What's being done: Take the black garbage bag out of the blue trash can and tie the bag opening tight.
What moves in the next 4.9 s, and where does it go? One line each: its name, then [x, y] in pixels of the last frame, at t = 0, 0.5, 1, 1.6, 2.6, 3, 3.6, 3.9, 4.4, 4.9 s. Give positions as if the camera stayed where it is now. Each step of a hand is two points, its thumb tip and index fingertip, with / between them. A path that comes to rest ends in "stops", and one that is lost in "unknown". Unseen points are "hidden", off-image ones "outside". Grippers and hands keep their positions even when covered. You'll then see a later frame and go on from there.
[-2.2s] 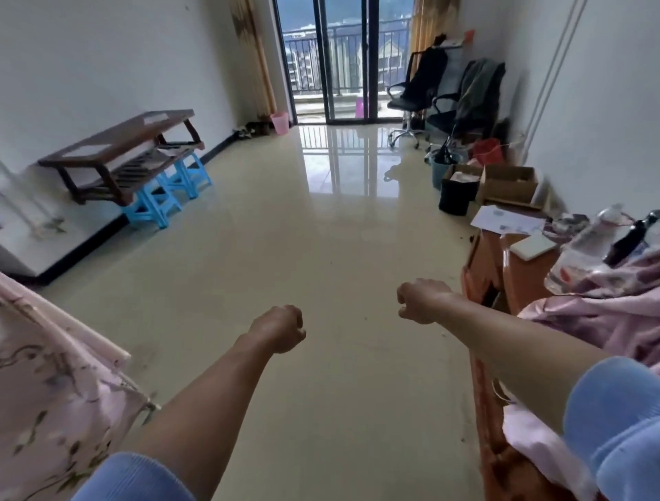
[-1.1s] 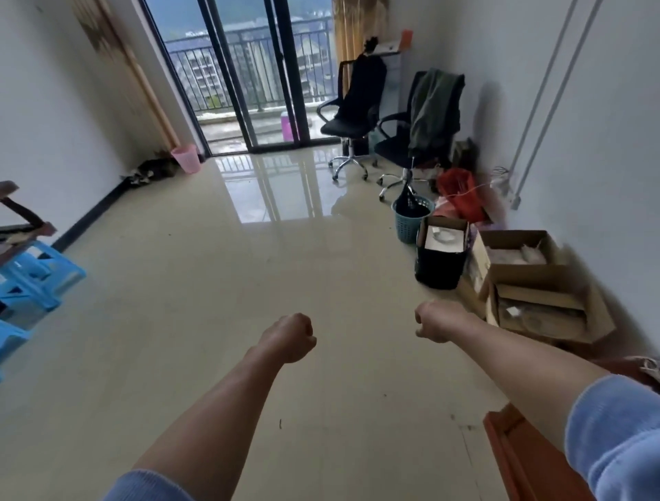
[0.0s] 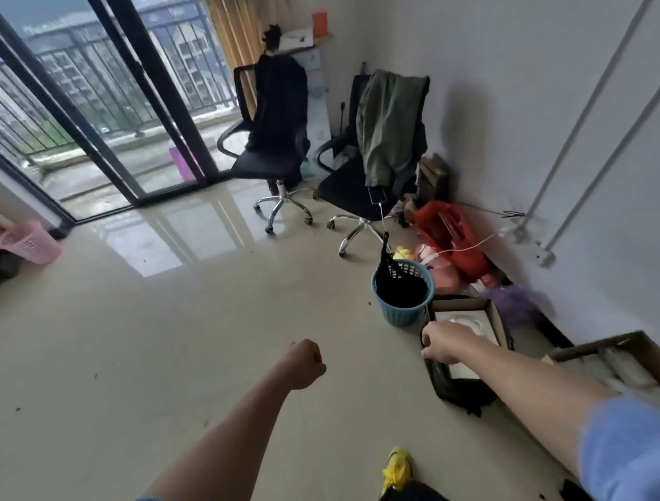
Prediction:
black plastic garbage bag: [400, 286] [400, 286] [400, 286] [397, 276] [392, 274] [377, 262] [328, 269] [312, 298] [328, 322] [335, 317]
left hand: [321, 362]/[317, 361] [312, 239]/[311, 242] [347, 209]/[346, 213] [366, 257]/[367, 261] [360, 250]/[361, 251] [325, 245]/[326, 244] [274, 261]/[275, 262] [285, 288]/[286, 287] [318, 300]/[318, 289] [333, 290]/[333, 289]
right hand: [423, 353]/[429, 350] [383, 244]/[386, 246] [399, 231]/[403, 235] [407, 269]/[412, 269] [406, 262]/[409, 266] [381, 251]/[386, 255] [335, 254]/[338, 258] [321, 289]/[321, 290] [348, 310]/[351, 314] [366, 306]/[363, 314]

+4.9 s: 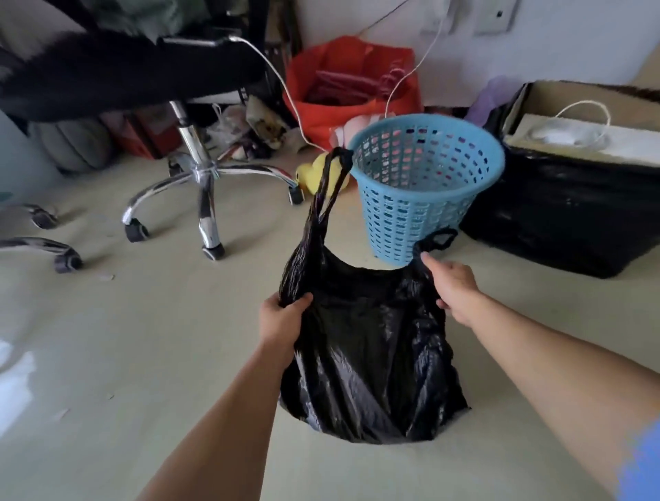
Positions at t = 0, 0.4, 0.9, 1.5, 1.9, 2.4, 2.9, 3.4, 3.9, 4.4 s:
black plastic garbage bag: [369, 351] [382, 377] [378, 360] [390, 353] [390, 356] [390, 353] [400, 379] [404, 375] stops
left hand: [312, 297]/[309, 295] [348, 308]/[337, 307] [326, 297]/[320, 296] [349, 278]/[343, 283] [334, 281]/[341, 286] [342, 267]/[349, 289] [367, 304]/[368, 305] [402, 320]/[392, 318] [369, 287]/[367, 306] [345, 310]/[358, 311]
right hand: [423, 248]/[430, 271] [412, 316]/[434, 310] [411, 308]/[426, 298] [395, 275]/[402, 286] [403, 292]/[403, 282] [420, 265]/[411, 265] [397, 300]/[396, 307] [417, 263]/[416, 277] [394, 278]/[394, 286] [399, 269]/[396, 278]

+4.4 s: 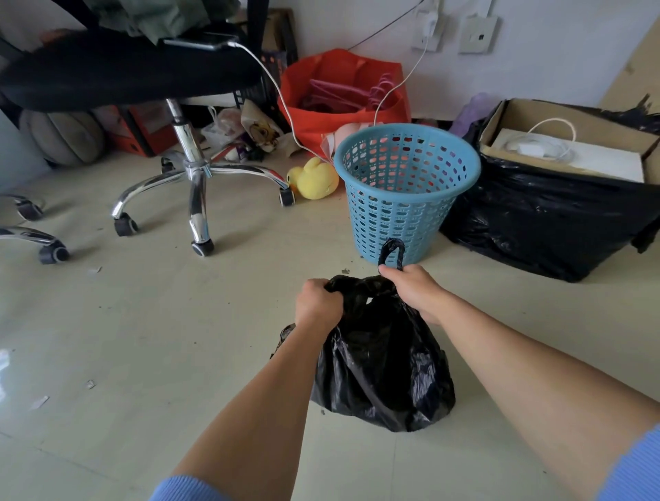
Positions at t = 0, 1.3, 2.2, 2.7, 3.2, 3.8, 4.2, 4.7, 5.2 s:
black plastic garbage bag: [382, 358] [384, 344] [352, 309] [372, 338] [367, 355] [350, 342] [353, 349] [349, 353] [348, 376]
left hand: [328, 301]/[340, 302] [298, 297]/[285, 327] [300, 270]/[299, 278] [314, 252]/[307, 262] [304, 231]/[300, 242] [327, 274]/[319, 268] [352, 299]/[350, 297] [365, 304]/[361, 302] [327, 325]/[333, 330]
right hand: [380, 264]/[378, 273] [482, 269]/[477, 267] [408, 239]/[396, 247] [381, 271]/[387, 280] [346, 289]/[373, 309] [371, 269]/[369, 277] [365, 262]/[363, 271] [386, 280]/[389, 271] [387, 278]/[392, 284]

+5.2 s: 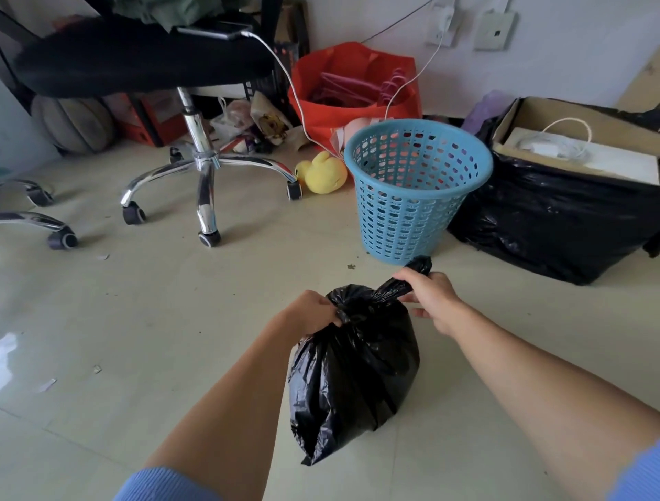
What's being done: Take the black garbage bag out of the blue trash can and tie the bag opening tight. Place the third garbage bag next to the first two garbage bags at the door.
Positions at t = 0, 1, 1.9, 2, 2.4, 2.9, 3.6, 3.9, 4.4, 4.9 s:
black plastic garbage bag: [353, 370] [361, 364] [383, 358] [383, 359] [378, 342] [370, 340] [378, 369] [417, 425] hidden hidden
left hand: [333, 319]/[339, 324] [362, 285]/[366, 282] [372, 292]/[381, 288] [374, 301]/[379, 293] [355, 286]/[352, 290] [306, 283]/[309, 281] [282, 412]/[291, 411] [276, 432]/[288, 433] unknown
right hand: [394, 274]/[400, 280] [419, 265]/[415, 268] [423, 257]/[420, 262] [423, 256]/[420, 260] [450, 256]/[445, 258] [391, 241]/[399, 224] [377, 377]/[408, 376] [426, 390]/[462, 393] unknown

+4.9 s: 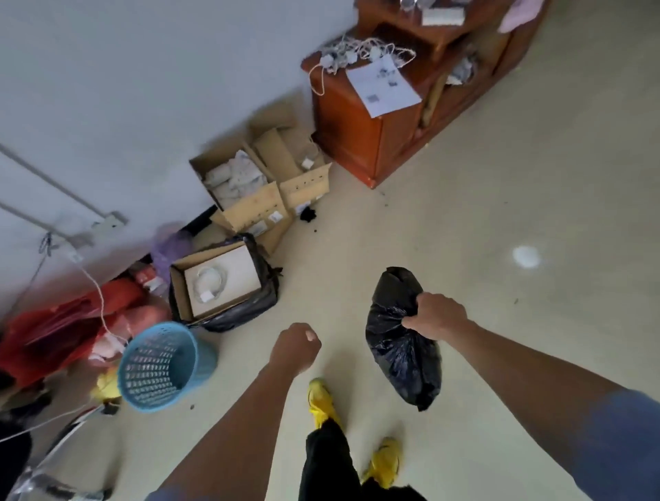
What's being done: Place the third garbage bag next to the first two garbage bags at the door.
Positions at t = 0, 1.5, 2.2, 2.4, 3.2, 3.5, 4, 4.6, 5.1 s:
black plastic garbage bag: [402, 337] outside outside outside outside outside outside outside outside
left hand: [312, 341]/[317, 343] outside outside outside outside outside outside outside outside
right hand: [405, 321]/[421, 319] outside outside outside outside outside outside outside outside

